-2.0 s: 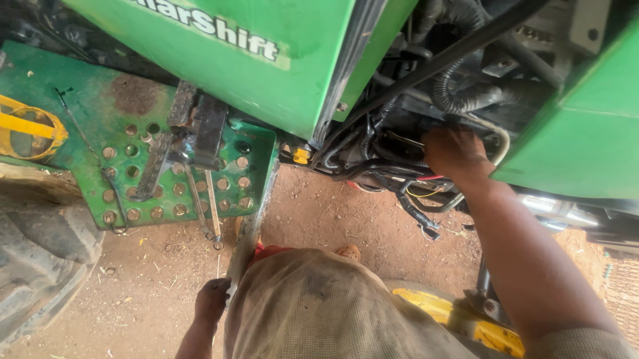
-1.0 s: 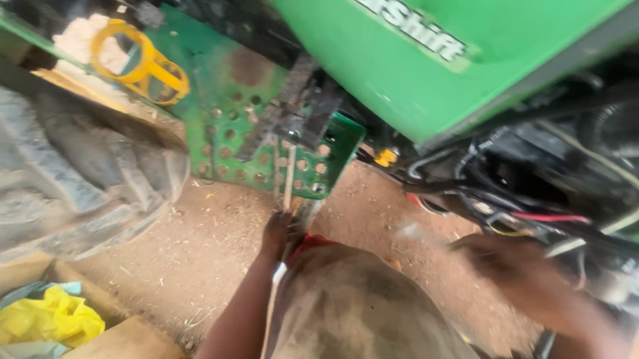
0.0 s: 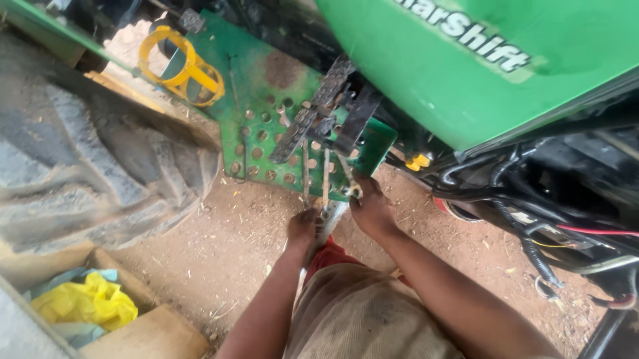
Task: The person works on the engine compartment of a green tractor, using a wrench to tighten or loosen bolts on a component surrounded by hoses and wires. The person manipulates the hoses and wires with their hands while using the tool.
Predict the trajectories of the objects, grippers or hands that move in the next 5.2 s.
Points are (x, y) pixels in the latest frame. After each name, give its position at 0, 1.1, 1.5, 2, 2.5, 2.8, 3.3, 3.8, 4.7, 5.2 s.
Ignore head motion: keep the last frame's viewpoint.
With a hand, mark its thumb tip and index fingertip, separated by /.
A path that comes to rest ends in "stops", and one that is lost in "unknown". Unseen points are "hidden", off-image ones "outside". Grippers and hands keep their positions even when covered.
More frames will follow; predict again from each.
long double-ended ring wrench: (306, 174) (458, 228) (540, 252) (606, 241) (576, 200) (557, 215) (558, 220) (616, 208) (571, 263) (525, 256)
left hand: (315, 206)/(318, 211) (394, 240)/(388, 235) (455, 224)/(451, 203) (454, 206)/(452, 178) (446, 216)/(442, 192) (426, 223)/(420, 201) (421, 225)/(417, 207) (427, 225)/(424, 205) (455, 227)/(464, 219) (445, 263)/(444, 248)
right hand: (353, 200)/(357, 175) (499, 220)/(481, 225) (528, 246)/(510, 241) (573, 220)/(575, 209) (554, 195)/(552, 183) (540, 206)/(538, 195) (543, 208)/(538, 198) (611, 218)/(612, 207) (578, 270)/(569, 245) (531, 252)/(522, 226)

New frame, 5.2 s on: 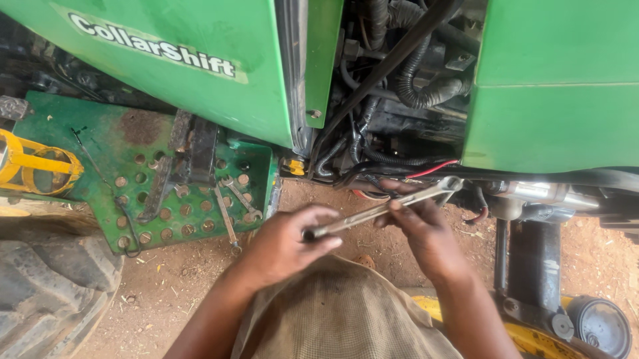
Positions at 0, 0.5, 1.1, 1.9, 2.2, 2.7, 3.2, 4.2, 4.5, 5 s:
long double-ended ring wrench: (381, 209) (377, 182) (396, 162) (395, 151) (394, 171) (394, 127) (397, 178) (394, 176) (395, 179) (411, 161)
left hand: (336, 243)/(334, 231) (366, 214)/(368, 232) (268, 251)/(264, 250) (244, 280)/(246, 284) (248, 291)/(248, 298) (249, 290)/(248, 298) (247, 291)/(246, 297) (245, 307)/(249, 314) (250, 307)/(247, 313) (244, 304)/(245, 312)
right hand: (392, 204)/(382, 186) (366, 212)/(368, 181) (385, 162)/(378, 147) (388, 145)/(390, 141) (385, 161)/(378, 156) (384, 129)/(386, 129) (389, 166)/(382, 159) (390, 167)/(383, 158) (391, 172)/(384, 167) (402, 149)/(398, 149)

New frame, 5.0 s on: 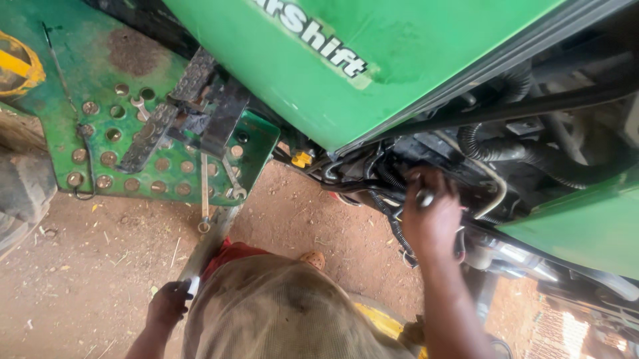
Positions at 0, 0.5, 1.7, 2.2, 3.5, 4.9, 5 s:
long double-ended ring wrench: (421, 193) (411, 204) (413, 208) (411, 210) (413, 202) (421, 202) (419, 208)
left hand: (194, 276)/(191, 282) (198, 272)/(197, 279) (197, 273)/(194, 280) (198, 265)/(195, 270) stops
right hand: (418, 180)/(412, 177) (409, 193)/(402, 190) (411, 196)/(410, 192) (409, 197)/(408, 194) (409, 192)/(405, 188) (407, 192)/(416, 193) (407, 196)/(412, 196)

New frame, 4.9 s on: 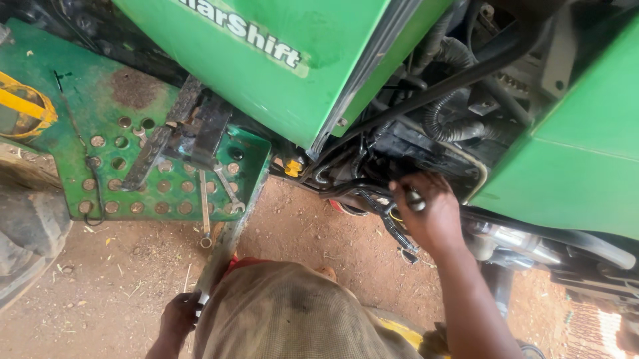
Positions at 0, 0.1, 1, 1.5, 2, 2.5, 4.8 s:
long double-ended ring wrench: (410, 195) (409, 202) (427, 151) (411, 201) (397, 188) (406, 202) (409, 162)
right hand: (395, 187)/(405, 188) (395, 191)/(401, 191) (411, 152)/(411, 155) (400, 189)/(396, 187) (391, 178)/(391, 173) (395, 190)/(392, 191) (395, 166)/(398, 155)

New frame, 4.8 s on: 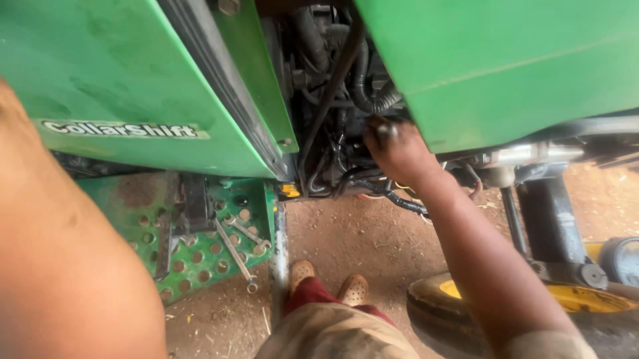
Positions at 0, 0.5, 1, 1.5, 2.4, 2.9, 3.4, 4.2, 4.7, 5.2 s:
long double-ended ring wrench: (382, 131) (386, 179) (382, 143) (389, 178) (387, 173) (388, 179) (380, 160) (386, 180) (384, 166) (381, 138)
right hand: (371, 140)/(370, 129) (376, 165)/(377, 163) (369, 148)/(375, 141) (376, 169)/(378, 160) (372, 165)/(372, 157) (374, 167)/(375, 162) (375, 148)/(380, 144) (373, 168)/(374, 161) (378, 154)/(380, 151) (373, 150)/(373, 142)

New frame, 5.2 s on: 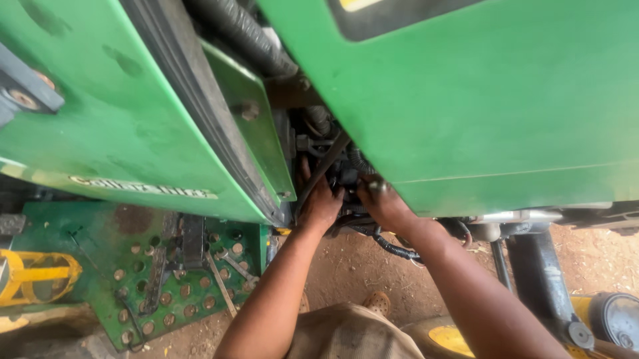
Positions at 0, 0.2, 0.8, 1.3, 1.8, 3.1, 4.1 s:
long double-ended ring wrench: (374, 186) (378, 223) (375, 205) (379, 188) (379, 226) (378, 223) (384, 223)
right hand: (366, 197)/(367, 188) (365, 208)/(367, 202) (370, 195)/(373, 188) (366, 192)/(368, 188) (367, 206)/(367, 200) (365, 202)/(365, 198) (371, 204)/(370, 202)

